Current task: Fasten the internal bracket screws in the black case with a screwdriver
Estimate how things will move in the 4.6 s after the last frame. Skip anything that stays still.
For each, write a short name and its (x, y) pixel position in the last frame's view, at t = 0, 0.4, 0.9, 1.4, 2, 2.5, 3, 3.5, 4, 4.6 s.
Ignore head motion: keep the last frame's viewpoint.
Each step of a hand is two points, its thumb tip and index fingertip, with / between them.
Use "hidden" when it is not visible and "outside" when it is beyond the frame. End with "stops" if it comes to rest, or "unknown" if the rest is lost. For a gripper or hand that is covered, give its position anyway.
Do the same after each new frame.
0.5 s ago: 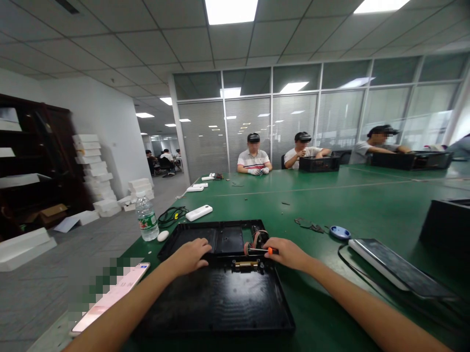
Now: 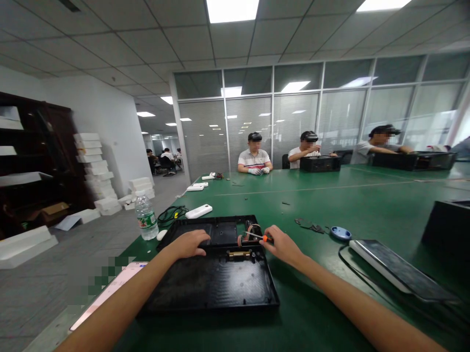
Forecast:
black case panel with gold bracket: (213, 281) (220, 281) (222, 286) (223, 290) (219, 293) stops
orange and black screwdriver: (264, 238) (260, 242) (260, 246) (262, 250) (274, 233) (270, 235) (265, 236) (266, 238) (268, 244) (267, 245)
left hand: (208, 253)/(211, 244) (254, 262)/(253, 263) (258, 269)/(255, 269) (262, 270)/(262, 271) (264, 261)/(267, 263) (266, 270)/(268, 271) (266, 271)/(268, 270) (270, 270)/(274, 270) (269, 269)/(272, 268) (271, 270)/(265, 269)
right hand: (265, 242)/(265, 238) (262, 248)/(258, 245) (269, 254)/(260, 253) (272, 258)/(261, 257) (283, 244)/(275, 235) (280, 247)/(272, 236) (274, 240)/(272, 236) (273, 242)/(270, 239) (276, 237)/(274, 243) (274, 242)/(276, 249)

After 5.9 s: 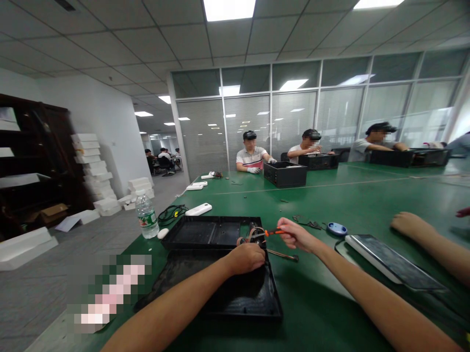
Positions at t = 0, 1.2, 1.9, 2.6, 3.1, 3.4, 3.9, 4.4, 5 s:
orange and black screwdriver: (268, 234) (280, 241) (279, 242) (273, 241) (273, 242) (275, 242) (275, 243) (282, 232) (284, 280)
left hand: (264, 265)/(263, 266) (265, 264)/(266, 263) (265, 265)/(263, 263) (264, 264)/(264, 260) (265, 264)/(264, 260) (264, 264)/(265, 260) (264, 264)/(266, 260) (241, 273)/(247, 272) (214, 249)/(212, 248)
right hand: (282, 227)/(281, 228) (283, 231)/(284, 233) (282, 231)/(283, 232) (276, 233)/(276, 232) (275, 235)/(272, 229) (276, 231)/(277, 235) (276, 234)/(278, 235) (277, 234)/(279, 237) (254, 327)/(263, 324)

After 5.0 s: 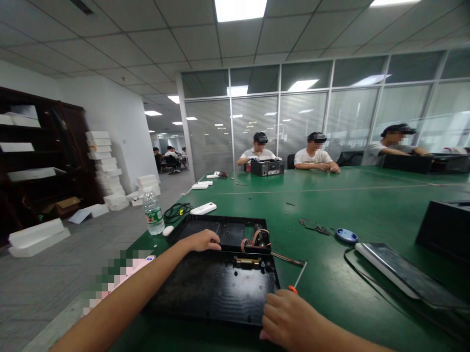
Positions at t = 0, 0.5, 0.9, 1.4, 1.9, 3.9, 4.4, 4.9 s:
black case panel with gold bracket: (217, 286) (220, 271) (223, 255) (227, 237) stops
black case panel with ribbon cable: (220, 234) (220, 224) (218, 267) (220, 296) (220, 291) stops
orange and black screwdriver: (294, 287) (304, 267) (295, 249) (286, 232) (294, 241) (238, 250) (244, 247) (247, 237)
left hand: (220, 249)/(219, 248) (226, 240)/(221, 238) (220, 304)/(214, 298) (218, 351)/(217, 341) (220, 347)/(215, 322) (234, 256)/(231, 253) (239, 255)/(236, 252) (241, 245)/(240, 244)
right hand: (262, 334)/(272, 332) (268, 297)/(277, 291) unknown

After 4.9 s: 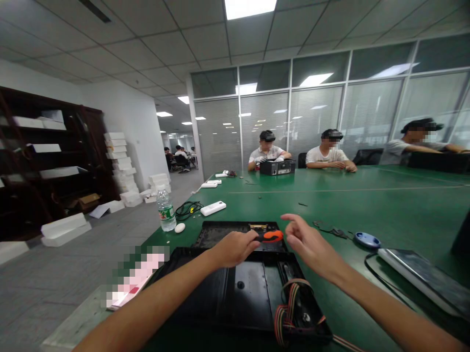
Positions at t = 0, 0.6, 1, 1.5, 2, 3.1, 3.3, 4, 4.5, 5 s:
orange and black screwdriver: (264, 238) (298, 235) (296, 238) (304, 232) (305, 235) (315, 242) (312, 244) (311, 247) stops
left hand: (259, 246)/(256, 244) (230, 262)/(230, 264) (244, 257)/(243, 261) (285, 268)/(286, 269) (284, 267)/(286, 270) (286, 270)/(284, 272) (287, 268)/(288, 270) stops
right hand: (281, 238)/(277, 222) (308, 226)/(306, 232) (307, 230)/(305, 236) (317, 225)/(314, 232) (318, 225)/(314, 232) (323, 227)/(323, 237) (319, 230)/(320, 241) (316, 233)/(318, 243) (312, 235)/(315, 245) (313, 235)/(315, 245)

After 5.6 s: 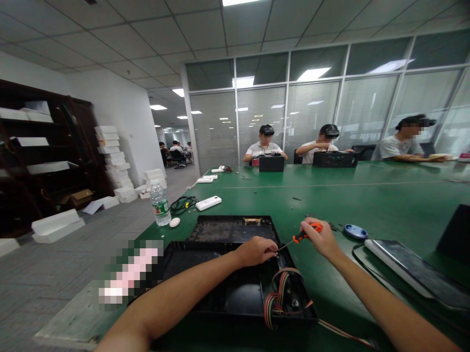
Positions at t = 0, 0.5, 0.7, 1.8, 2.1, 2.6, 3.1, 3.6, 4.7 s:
black case panel with gold bracket: (234, 230) (234, 230) (234, 230) (234, 230) (234, 230) (234, 230) (234, 228) (226, 246) (222, 273)
black case panel with ribbon cable: (225, 280) (225, 280) (225, 280) (225, 280) (225, 280) (224, 284) (224, 289) hidden (223, 225)
orange and black screwdriver: (297, 239) (290, 237) (284, 236) (303, 240) (296, 273) hidden hidden hidden (267, 243)
left hand: (276, 257)/(279, 254) (275, 258)/(280, 255) (274, 259)/(279, 254) (264, 259)/(270, 260) (234, 263)/(241, 263) (238, 246)/(236, 248) (229, 244)/(231, 241) (220, 277)/(214, 275) (216, 244)/(220, 237)
right hand: (302, 225)/(303, 234) (290, 223)/(291, 226) (281, 222)/(284, 223) (315, 247)/(318, 247) (289, 276)/(295, 282) (283, 334)/(295, 338) (293, 336)/(299, 344) (270, 254)/(267, 254) (268, 245)/(266, 241)

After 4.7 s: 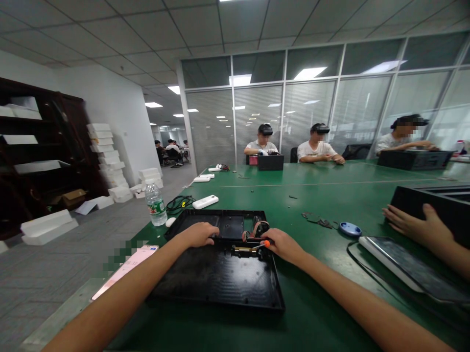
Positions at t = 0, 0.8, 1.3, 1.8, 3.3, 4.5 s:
orange and black screwdriver: (264, 243) (279, 239) (284, 237) (285, 236) (284, 220) (284, 238)
left hand: (212, 245)/(217, 238) (239, 262)/(237, 263) (246, 263)/(246, 264) (272, 259)/(274, 261) (270, 259)/(270, 258) (273, 263)/(266, 253)
right hand: (265, 245)/(263, 242) (276, 235)/(277, 234) (281, 233)/(282, 234) (283, 232)/(285, 233) (296, 222)/(294, 222) (285, 224)/(290, 234)

